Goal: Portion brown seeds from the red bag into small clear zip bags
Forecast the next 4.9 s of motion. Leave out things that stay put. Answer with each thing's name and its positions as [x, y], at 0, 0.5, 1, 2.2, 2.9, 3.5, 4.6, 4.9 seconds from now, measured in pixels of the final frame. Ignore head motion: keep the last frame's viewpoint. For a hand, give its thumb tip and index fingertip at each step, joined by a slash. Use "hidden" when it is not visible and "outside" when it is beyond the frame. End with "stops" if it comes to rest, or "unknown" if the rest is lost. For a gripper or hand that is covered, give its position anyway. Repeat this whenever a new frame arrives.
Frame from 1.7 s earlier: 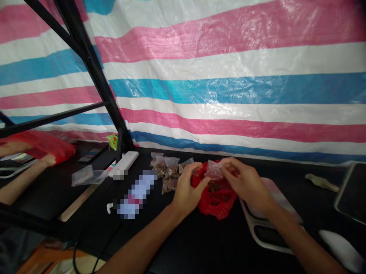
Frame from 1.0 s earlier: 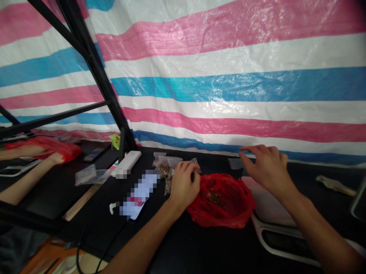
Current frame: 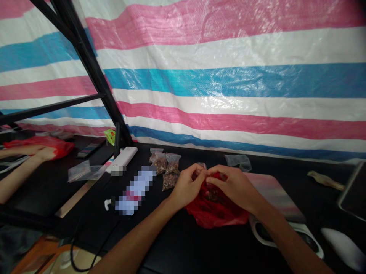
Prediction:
small clear zip bag: [202, 169] [208, 168] [208, 171] [226, 179] [218, 161] [205, 157] stops
small clear zip bag: [173, 163] [173, 163] [173, 163] [173, 163] [173, 163] [203, 161] [204, 168] [204, 165]
left hand: [208, 171]/[207, 177] [208, 173]/[210, 176] [208, 178]/[208, 181] [221, 195]/[218, 180] [199, 170]/[199, 162] [197, 170]/[205, 164] [206, 175]/[205, 180] [206, 169]/[205, 178]
right hand: [209, 176]/[204, 175] [210, 177]/[208, 179] [213, 179]/[212, 182] [219, 175]/[215, 161] [229, 160]/[230, 158] [220, 164]/[216, 161] [210, 175]/[203, 166] [208, 177]/[202, 167]

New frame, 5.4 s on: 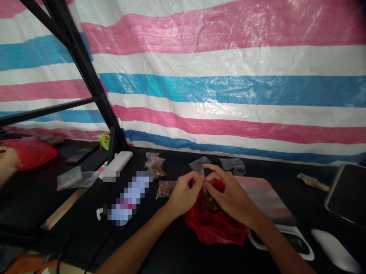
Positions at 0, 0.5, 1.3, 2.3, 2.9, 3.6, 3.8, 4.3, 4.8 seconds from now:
red plastic bag of seeds: [214, 217] [214, 217] [214, 217] [214, 217] [220, 208] [215, 207] [215, 209] [213, 207] [212, 209]
small clear zip bag: [203, 178] [204, 179] [223, 191] [218, 188] [217, 169] stops
left hand: [206, 176]/[203, 187] [207, 180]/[205, 189] [213, 210]/[212, 206] [220, 204]/[217, 194] [197, 198]/[208, 186] [197, 193]/[204, 179] [196, 175]/[200, 169] [189, 169]/[191, 163] [172, 169]/[174, 163]
right hand: [206, 181]/[201, 167] [206, 184]/[200, 166] [218, 177]/[215, 163] [220, 189]/[216, 178] [228, 167]/[228, 166] [218, 183]/[212, 186] [215, 191]/[213, 194] [215, 183]/[212, 184] [233, 158]/[227, 155]

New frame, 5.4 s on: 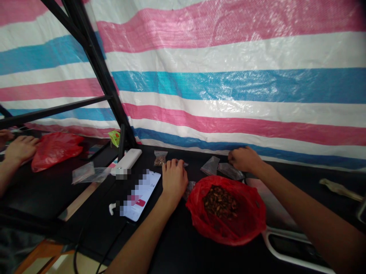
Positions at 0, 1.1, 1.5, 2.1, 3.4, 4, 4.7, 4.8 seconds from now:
small clear zip bag: [232, 160] [252, 165] [252, 165] [252, 165] [252, 165] hidden hidden hidden
small clear zip bag: hidden [212, 171] [216, 184] [215, 183] [232, 185] [237, 191] [239, 161] [237, 159]
small clear zip bag: hidden [176, 171] [176, 171] [176, 171] [176, 171] [176, 171] [181, 166] [181, 167]
left hand: [182, 168]/[184, 164] [199, 167]/[198, 158] [213, 177]/[213, 184] [214, 181]/[216, 189] [230, 206]/[224, 184] [233, 200]/[231, 185] [180, 163]/[175, 157] [180, 166]/[176, 160]
right hand: [232, 162]/[231, 163] [219, 169]/[216, 172] [216, 180]/[213, 183] [215, 180]/[214, 183] [224, 191]/[219, 164] [236, 179]/[235, 179] [252, 158]/[252, 155] [251, 158]/[251, 156]

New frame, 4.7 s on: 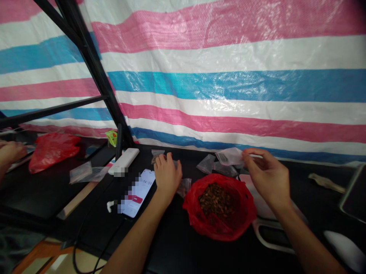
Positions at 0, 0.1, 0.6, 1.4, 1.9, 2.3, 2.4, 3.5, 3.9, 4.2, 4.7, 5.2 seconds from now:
red plastic bag of seeds: [220, 206] [220, 206] [220, 206] [220, 206] [220, 206] [220, 206] [220, 206] [226, 205] [222, 198] [221, 203] [214, 203] [214, 203]
small clear zip bag: [230, 157] [229, 155] [245, 161] [245, 161] [245, 161] [245, 161] [245, 161] hidden hidden hidden hidden hidden
small clear zip bag: [177, 164] [178, 165] [208, 175] [207, 176] [216, 171] [221, 179] [221, 178] [252, 154] [230, 175] [226, 178] [235, 153] [222, 167]
small clear zip bag: [184, 187] [184, 187] [184, 187] [184, 187] [184, 187] [184, 187] [184, 187] [184, 187] [184, 187] [184, 187] [184, 187] [185, 179]
left hand: [177, 161]/[172, 156] [176, 164]/[172, 159] [206, 174]/[210, 171] [210, 174]/[206, 180] [209, 187]/[211, 193] [213, 195]/[212, 183] [220, 200]/[216, 176] [197, 185]/[204, 178] [195, 168]/[193, 159] [203, 186]/[206, 173] [180, 168]/[179, 169] [185, 173]/[184, 170]
right hand: [243, 155]/[244, 152] [243, 155]/[243, 153] [211, 172]/[208, 173] [211, 178]/[209, 170] [223, 165]/[216, 157] [222, 174]/[220, 158] [223, 180]/[218, 161] [265, 149]/[268, 147] [241, 169]/[237, 166] [237, 175]/[231, 171] [246, 156]/[248, 152] [232, 167]/[230, 168]

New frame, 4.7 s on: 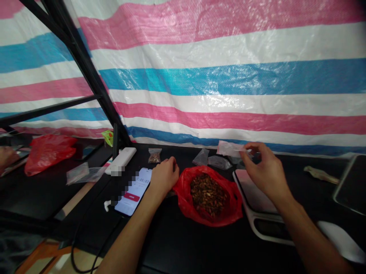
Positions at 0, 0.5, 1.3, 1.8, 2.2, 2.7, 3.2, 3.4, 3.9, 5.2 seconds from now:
small clear zip bag: [230, 148] [218, 162] [212, 155] stops
small clear zip bag: [171, 193] [175, 180] [181, 161] [201, 166] [199, 171] [200, 165] [214, 178] [211, 178] [213, 180] [186, 150]
left hand: [177, 165]/[176, 167] [181, 170]/[181, 167] [180, 152]/[177, 147] [201, 170]/[196, 173] [201, 168]/[201, 174] [195, 171]/[195, 176] [208, 190]/[203, 189] [218, 195]/[207, 180] [216, 198]/[209, 183] [184, 155]/[181, 159]
right hand: [241, 151]/[243, 147] [228, 163]/[225, 163] [202, 176]/[199, 172] [202, 174]/[200, 176] [202, 174]/[199, 176] [211, 167]/[210, 164] [212, 164]/[211, 152] [209, 168]/[207, 156] [212, 167]/[210, 155] [227, 158]/[223, 151]

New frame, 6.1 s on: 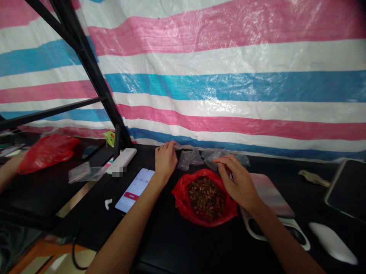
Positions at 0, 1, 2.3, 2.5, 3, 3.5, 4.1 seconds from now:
small clear zip bag: hidden [201, 168] [208, 175] [210, 173] [208, 171] [209, 175] [195, 155]
left hand: [172, 150]/[176, 145] [206, 173]/[200, 178] [202, 185]/[205, 190] [207, 191]/[204, 188] [216, 193]/[204, 173] [218, 195]/[215, 167] [201, 163]/[193, 151]
right hand: [219, 164]/[212, 162] [206, 174]/[202, 176] [213, 165]/[213, 152] [212, 166]/[212, 155] [212, 175]/[213, 154] [214, 174]/[211, 165] [220, 164]/[218, 149]

